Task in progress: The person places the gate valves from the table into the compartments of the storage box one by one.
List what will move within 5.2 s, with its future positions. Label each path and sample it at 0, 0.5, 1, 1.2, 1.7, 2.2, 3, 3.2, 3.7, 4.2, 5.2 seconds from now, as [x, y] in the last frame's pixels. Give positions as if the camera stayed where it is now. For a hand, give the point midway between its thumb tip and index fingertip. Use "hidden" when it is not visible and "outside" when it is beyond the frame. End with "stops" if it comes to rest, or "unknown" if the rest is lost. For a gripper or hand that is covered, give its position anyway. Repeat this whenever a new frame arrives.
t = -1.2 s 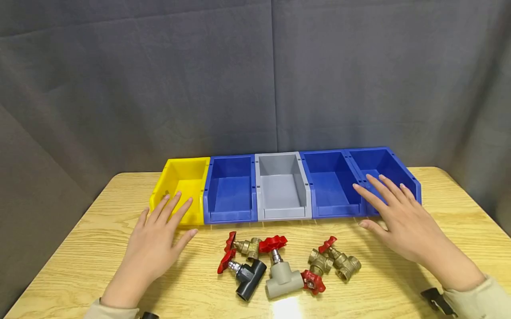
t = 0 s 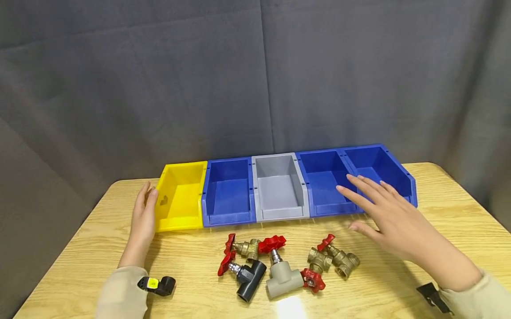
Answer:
brass gate valve with red handwheel: [339, 258] [339, 258] [339, 258] [339, 258] [339, 258] [339, 259] [341, 257] [343, 257] [362, 253] [379, 248] [395, 216]
left hand: [158, 184] [161, 193] stops
right hand: [337, 203] [332, 210] [320, 227] [320, 240] [326, 254] [330, 253] [333, 249] [335, 248] [348, 244] [363, 238] [379, 211]

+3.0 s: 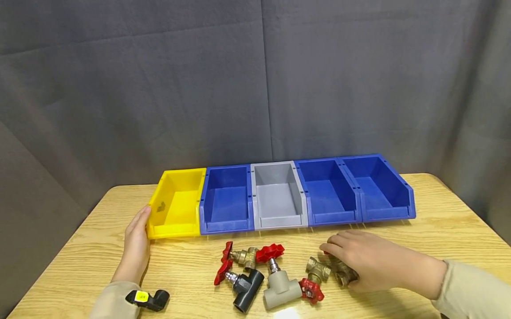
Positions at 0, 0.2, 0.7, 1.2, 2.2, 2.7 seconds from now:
brass gate valve with red handwheel: [339, 268] [341, 267] [361, 263] [378, 258] [394, 226] [393, 207]
right hand: [331, 259] [333, 258] [346, 254] [362, 248] [377, 221] [379, 204]

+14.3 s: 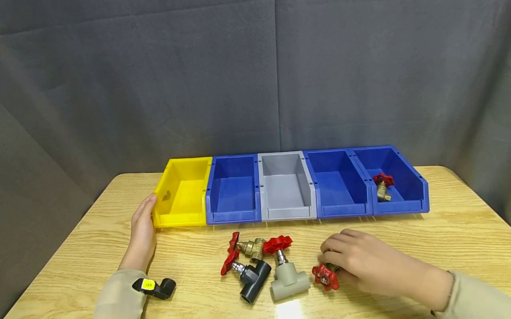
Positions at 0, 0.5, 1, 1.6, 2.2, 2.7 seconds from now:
brass gate valve with red handwheel: [331, 269] [338, 264] [341, 259] [343, 243] [346, 221] hidden
right hand: [324, 260] [330, 255] [333, 249] [337, 235] [340, 218] unknown

